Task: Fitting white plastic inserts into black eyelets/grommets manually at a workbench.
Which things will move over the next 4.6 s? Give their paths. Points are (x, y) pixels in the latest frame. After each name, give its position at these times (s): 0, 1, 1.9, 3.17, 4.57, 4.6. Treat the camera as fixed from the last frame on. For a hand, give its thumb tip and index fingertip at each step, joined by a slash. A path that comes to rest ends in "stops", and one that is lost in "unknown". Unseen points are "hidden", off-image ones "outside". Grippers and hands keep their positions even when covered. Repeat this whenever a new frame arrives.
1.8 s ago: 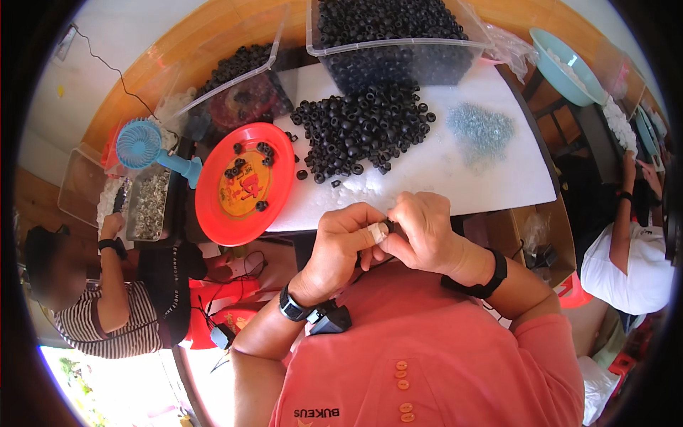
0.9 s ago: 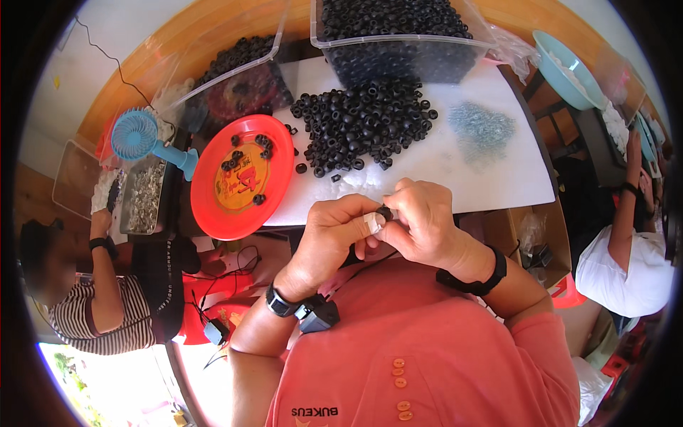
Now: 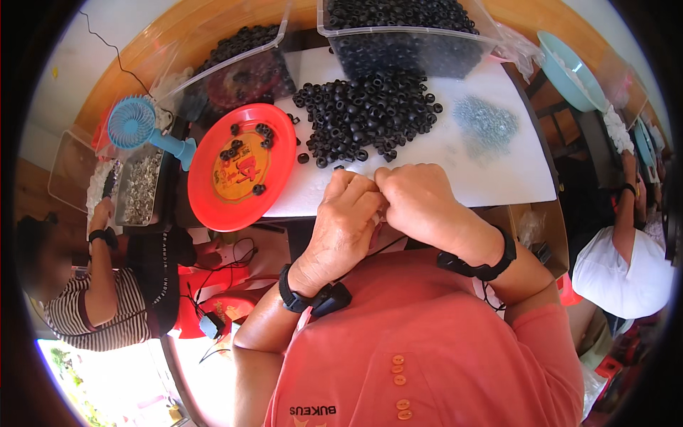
black plastic eyelet: hidden (391, 191) (245, 136) hidden hidden hidden
left hand: (369, 214)/(384, 201) (385, 199)/(387, 188) (284, 166)/(277, 149) (374, 189)/(387, 175) (381, 197)/(383, 185) (379, 199)/(381, 186)
right hand: (385, 203)/(390, 193) (399, 191)/(403, 190) (447, 171)/(451, 171) (436, 180)/(435, 175) (400, 196)/(397, 187) (405, 183)/(402, 175)

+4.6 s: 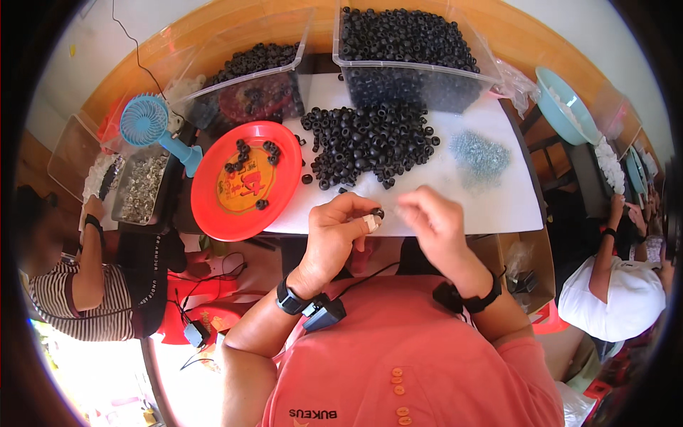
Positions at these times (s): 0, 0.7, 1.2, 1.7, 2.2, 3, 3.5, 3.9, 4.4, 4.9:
black plastic eyelet: (378, 213) (377, 218) (342, 209) (338, 191) (338, 185) (358, 169) (369, 179) (368, 181) (369, 191) (376, 202)
left hand: (376, 222)/(379, 210) (372, 228)/(377, 218) (335, 216)/(339, 205) (330, 198)/(330, 186) (333, 193)/(332, 179) (350, 174)/(353, 162) (359, 185)/(364, 173) (359, 187)/(364, 175) (360, 194)/(363, 185) (369, 206)/(375, 195)
right hand: (401, 209)/(399, 201) (390, 192)/(391, 189) (373, 203)/(374, 200) (381, 204)/(381, 202) (369, 209)/(371, 208) (352, 235)/(359, 225) (354, 235)/(355, 226) (361, 236)/(354, 228) (358, 244)/(362, 241) (389, 194)/(393, 190)

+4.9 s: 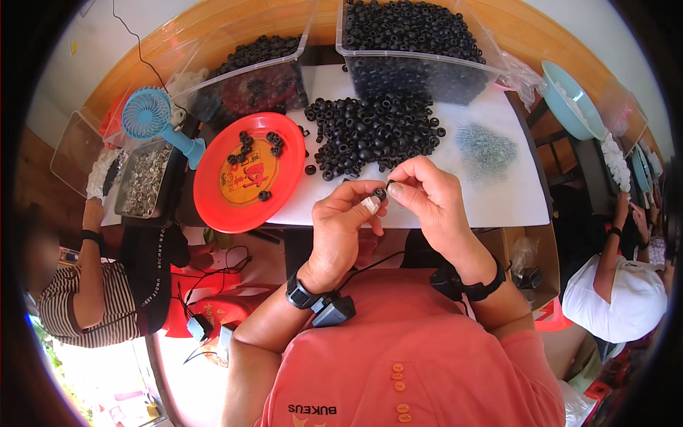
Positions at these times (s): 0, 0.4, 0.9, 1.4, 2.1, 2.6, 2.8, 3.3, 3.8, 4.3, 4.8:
black plastic eyelet: (380, 194) (376, 197) (375, 202) (375, 204) (376, 211) (378, 208) (377, 208) (376, 206) (376, 208) (387, 216) (393, 220)
left hand: (373, 199)/(379, 188) (375, 205)/(376, 194) (373, 210)/(375, 198) (372, 210)/(375, 198) (375, 213)/(377, 204) (374, 213)/(377, 204) (373, 213)/(376, 204) (374, 210)/(376, 201) (373, 209)/(377, 200) (381, 219)/(387, 218) (390, 222)/(390, 231)
right hand: (393, 186)/(397, 182) (381, 191)/(385, 190) (382, 193)/(387, 193) (388, 200)/(390, 199) (383, 204)/(389, 205) (398, 207)/(391, 202) (397, 208)/(391, 203) (388, 211)/(389, 205) (380, 222)/(385, 208) (382, 219)/(396, 215) (386, 221)/(402, 218)

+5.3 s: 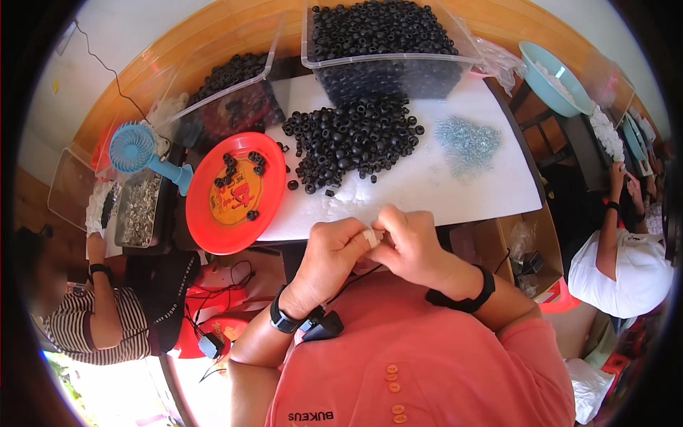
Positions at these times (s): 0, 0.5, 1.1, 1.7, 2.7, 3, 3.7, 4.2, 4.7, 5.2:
black plastic eyelet: hidden hidden (381, 215) hidden (237, 191) stops
small silvery insert: hidden hidden hidden hidden hidden (439, 166) (449, 182) (424, 174) (434, 172) (435, 173)
left hand: (373, 234)/(375, 237) (362, 232)/(376, 218) (371, 224)/(377, 212) (370, 221)/(378, 211) (368, 216)/(371, 206) (394, 209)/(400, 199) (418, 181)/(425, 177) (416, 182)/(420, 178) (421, 187)/(421, 181) (425, 187)/(422, 183)
right hand: (365, 241)/(384, 230) (377, 223)/(380, 213) (380, 220)/(387, 214) (382, 209)/(387, 208) (425, 177)/(426, 174) (439, 172)/(440, 162) (452, 180)/(456, 176) (431, 176)/(429, 167) (435, 171)/(437, 159) (437, 175)/(439, 162)

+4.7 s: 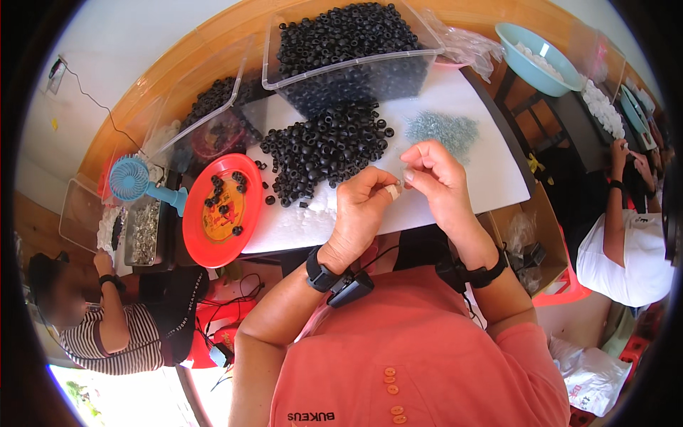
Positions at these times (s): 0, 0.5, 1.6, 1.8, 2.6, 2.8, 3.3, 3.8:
black plastic eyelet: hidden hidden hidden hidden (312, 188) (331, 219) (335, 218) hidden
small silvery insert: (406, 173) (407, 174) (386, 206) (365, 219) (373, 208) (390, 192) (364, 217) (366, 218)
left hand: (395, 190)/(395, 184) (399, 190)/(397, 186) (382, 205)/(384, 207) (361, 213)/(365, 218) (310, 189)/(309, 180) (322, 226)/(323, 215) (330, 223)/(329, 214) (325, 225)/(334, 212)
right hand: (406, 172)/(407, 160) (409, 176)/(410, 163) (392, 209)/(390, 202) (370, 225)/(367, 216) (381, 209)/(382, 204) (395, 196)/(397, 192) (366, 220)/(369, 217) (369, 220)/(370, 217)

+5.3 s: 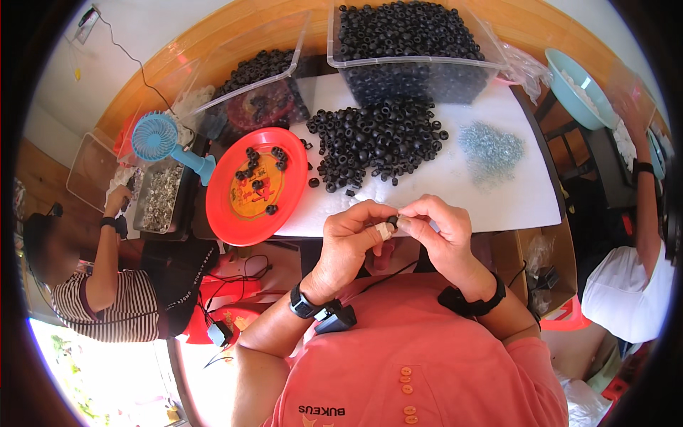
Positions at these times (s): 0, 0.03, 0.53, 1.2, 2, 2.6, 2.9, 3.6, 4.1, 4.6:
black plastic eyelet: (393, 221) (392, 221) (392, 222) (393, 218) (392, 221) (391, 218) (388, 218) (370, 206) (384, 213) (384, 215)
left hand: (391, 224)/(395, 215) (391, 224)/(395, 216) (389, 227)/(395, 216) (389, 225)/(397, 209) (391, 227)/(393, 212) (389, 226)/(393, 213) (385, 222)/(388, 210) (367, 212)/(368, 199) (380, 221)/(382, 206) (382, 225)/(382, 209)

